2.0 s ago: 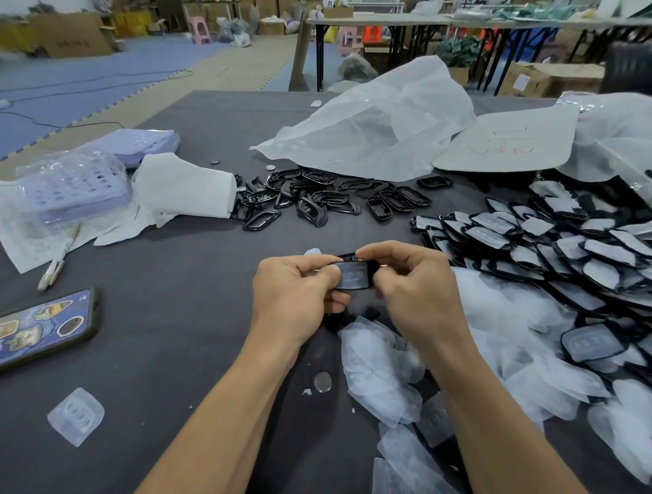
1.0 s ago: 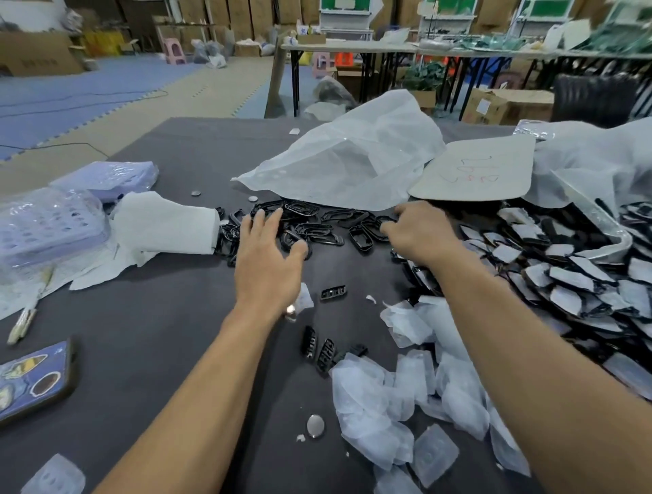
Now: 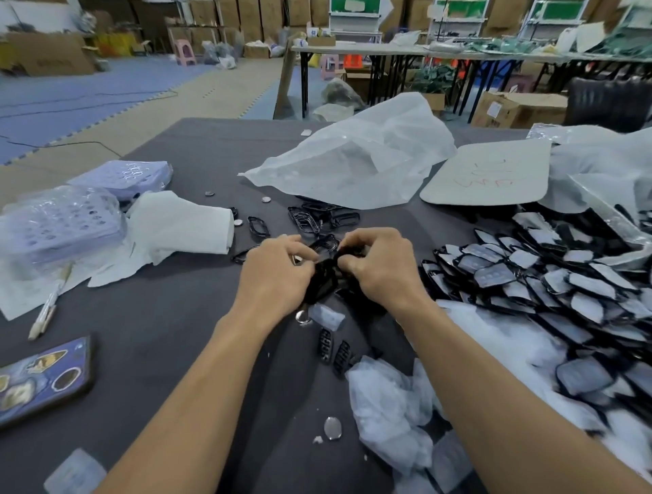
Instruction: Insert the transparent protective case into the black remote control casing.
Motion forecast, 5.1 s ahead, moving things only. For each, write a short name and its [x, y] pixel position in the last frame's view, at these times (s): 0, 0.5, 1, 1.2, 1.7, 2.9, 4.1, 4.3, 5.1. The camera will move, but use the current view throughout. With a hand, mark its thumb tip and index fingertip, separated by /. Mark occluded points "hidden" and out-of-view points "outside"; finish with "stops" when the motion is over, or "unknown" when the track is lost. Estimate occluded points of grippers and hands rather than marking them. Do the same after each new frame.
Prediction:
black remote casing frame: hidden hidden [311, 321] [302, 319] [310, 321] [329, 311] [356, 296] [363, 308] [360, 324]
black button panel: hidden hidden hidden hidden [349, 347] [357, 313] [371, 307] [367, 317] [361, 327]
left hand: [309, 261]/[319, 254] [339, 302]/[346, 293] [303, 319]/[307, 300] [296, 316]/[301, 295] [313, 317]/[320, 296] [333, 330]/[348, 305] [348, 322]/[338, 293] [356, 335]/[353, 301] [353, 331]/[360, 320]
right hand: [342, 261]/[337, 252] [353, 346]/[337, 332] [404, 325]/[400, 311] [405, 323]/[413, 333] [331, 360]/[342, 350] [368, 315]/[372, 307] [389, 288]/[388, 310] [380, 294]/[380, 310] [368, 300]/[377, 312]

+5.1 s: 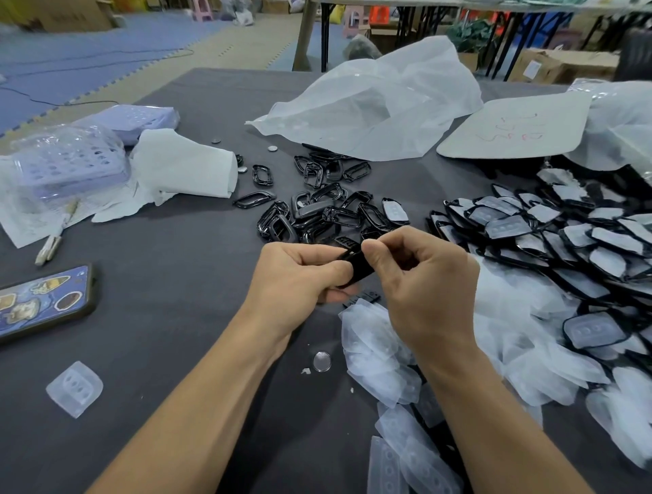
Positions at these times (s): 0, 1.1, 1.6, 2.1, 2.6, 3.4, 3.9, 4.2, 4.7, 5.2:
black remote casing frame: [357, 263] [359, 254] [321, 243] [336, 267] [349, 292] [337, 276] [350, 278] [357, 277] [364, 284] [360, 279]
black button panel: [358, 266] [359, 255] [323, 243] [338, 267] [350, 292] [339, 276] [352, 278] [359, 277] [365, 284] hidden
translucent protective case: hidden hidden hidden [406, 263] [377, 294] [381, 270] [396, 266] [385, 262] [390, 259] [365, 272]
left hand: [349, 271]/[358, 260] [347, 254]/[352, 251] [307, 243]/[317, 243] [318, 266]/[336, 264] [333, 284]/[348, 276] [326, 268]/[341, 257] [337, 270]/[353, 261] [344, 269]/[360, 260] [350, 277]/[364, 271] [349, 273]/[364, 266]
right hand: [366, 237]/[375, 251] [363, 252]/[366, 259] [349, 329]/[377, 322] [396, 247]/[413, 259] [389, 300]/[381, 292] [388, 263]/[388, 278] [395, 270]/[400, 247] [380, 261]/[377, 265] [386, 251]/[381, 246] [365, 269]/[364, 257]

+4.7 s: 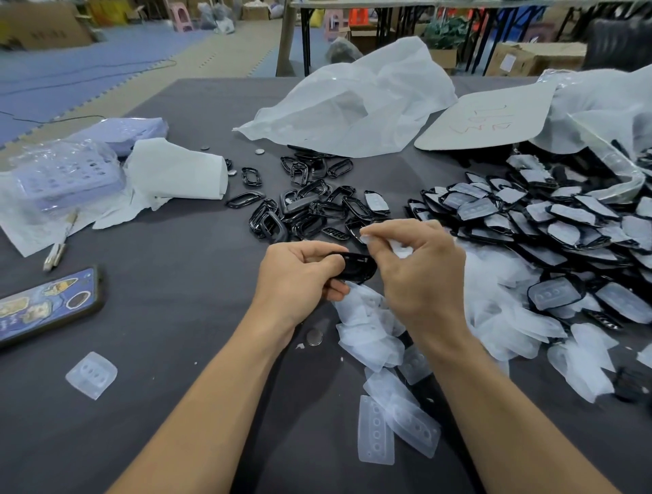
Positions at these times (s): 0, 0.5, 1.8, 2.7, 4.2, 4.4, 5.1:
translucent protective case: [371, 241] [350, 255] [353, 258] [347, 261] [348, 264] [350, 260] hidden
left hand: [337, 261]/[349, 255] [335, 258]/[348, 249] [338, 264]/[359, 252] [333, 263]/[342, 258] [339, 251]/[347, 259] [334, 268]/[341, 268] [320, 255]/[330, 249]
right hand: [367, 235]/[362, 230] [350, 252]/[347, 242] [347, 265]/[362, 238] [356, 256]/[355, 254] [360, 268]/[352, 250] [361, 266]/[355, 248] [450, 224]/[503, 171]

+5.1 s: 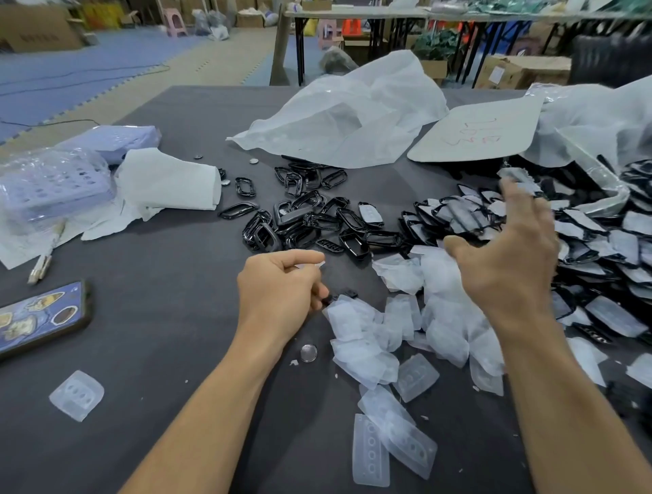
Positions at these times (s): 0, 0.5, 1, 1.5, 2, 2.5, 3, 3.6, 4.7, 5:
black remote casing frame: hidden hidden hidden [322, 285] [315, 282] [329, 263] [334, 263] [337, 261] [309, 252] [312, 252]
black button panel: hidden hidden hidden hidden [353, 257] [345, 257] [340, 263] [337, 263] [310, 252] [313, 252]
left hand: [315, 269]/[324, 262] [314, 294]/[342, 280] [300, 282]/[304, 242] [307, 266]/[293, 228] [316, 282]/[311, 242] [307, 258]/[312, 247] [312, 259]/[326, 249] [324, 269]/[325, 254] [292, 253]/[289, 251] [295, 252]/[293, 251]
right hand: [444, 238]/[495, 187] [373, 265]/[368, 246] [373, 266]/[356, 254] [342, 258]/[329, 250] [360, 242]/[357, 249] [353, 249]/[359, 256] [349, 249]/[354, 258] [342, 249]/[355, 247] [335, 299]/[349, 317] [364, 249]/[366, 262]

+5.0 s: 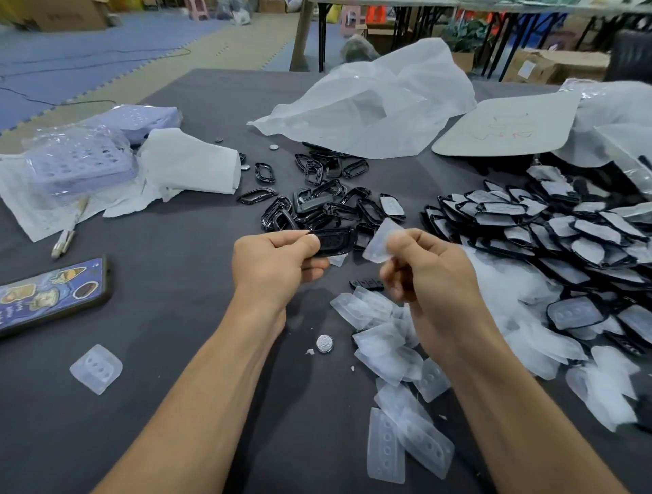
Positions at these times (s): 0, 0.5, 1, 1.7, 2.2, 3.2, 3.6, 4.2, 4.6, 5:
black remote casing frame: [331, 241] [344, 246] [356, 255] [358, 257] [370, 257] [371, 249] [372, 252] [372, 254] stops
black button panel: [332, 241] [345, 246] [356, 255] [356, 258] hidden hidden hidden hidden hidden hidden
translucent protective case: [383, 241] [383, 248] [388, 242] [381, 243] [379, 245] [369, 249] [369, 252] [369, 255] stops
left hand: [313, 241]/[312, 239] [328, 244]/[327, 241] [338, 252]/[341, 249] [342, 254]/[351, 249] [362, 251]/[375, 250] [353, 253]/[357, 246] [355, 256]/[359, 249] [343, 273]/[370, 253] [350, 264]/[356, 256] [352, 261]/[360, 252]
right hand: [386, 240]/[389, 254] [369, 258]/[380, 240] [382, 236]/[388, 235] [371, 245]/[383, 243] [365, 247]/[374, 252] [387, 239]/[397, 240] [386, 237]/[393, 232] [384, 239]/[386, 238] [379, 243]/[381, 241] [371, 256]/[370, 243]

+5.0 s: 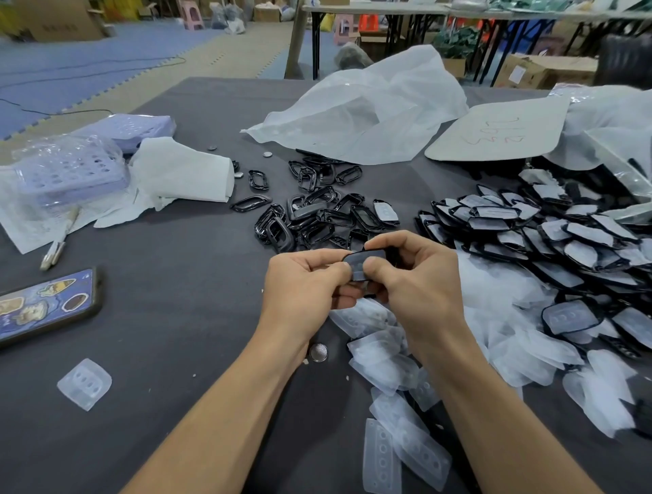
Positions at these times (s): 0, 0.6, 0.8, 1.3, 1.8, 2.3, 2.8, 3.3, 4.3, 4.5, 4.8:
black remote casing frame: [367, 264] [355, 270] [359, 270] [355, 263] [353, 267] hidden hidden hidden hidden hidden hidden
black remote casing frame: hidden hidden hidden hidden hidden hidden hidden [313, 232] [298, 195] [295, 220] [318, 217]
black button panel: [363, 291] [363, 291] [363, 291] [363, 291] [363, 291] [363, 291] [363, 291] [363, 291] [366, 288] [391, 251] [386, 240]
left hand: [346, 268]/[354, 259] [341, 262]/[357, 259] [345, 261]/[356, 255] [332, 266]/[345, 255] [357, 265]/[365, 251] [340, 254]/[343, 251] [342, 262]/[358, 236] [308, 248]/[310, 216] [276, 198]/[289, 202] [303, 234]/[299, 209] [308, 235]/[303, 212]
right hand: [365, 262]/[364, 250] [364, 259]/[356, 258] [367, 262]/[362, 258] [368, 271]/[359, 245] [360, 282]/[358, 249] [420, 258]/[445, 201] [380, 271]/[367, 250] [385, 273]/[376, 244] [364, 286]/[355, 283] [388, 257]/[384, 252] [382, 242]/[388, 241]

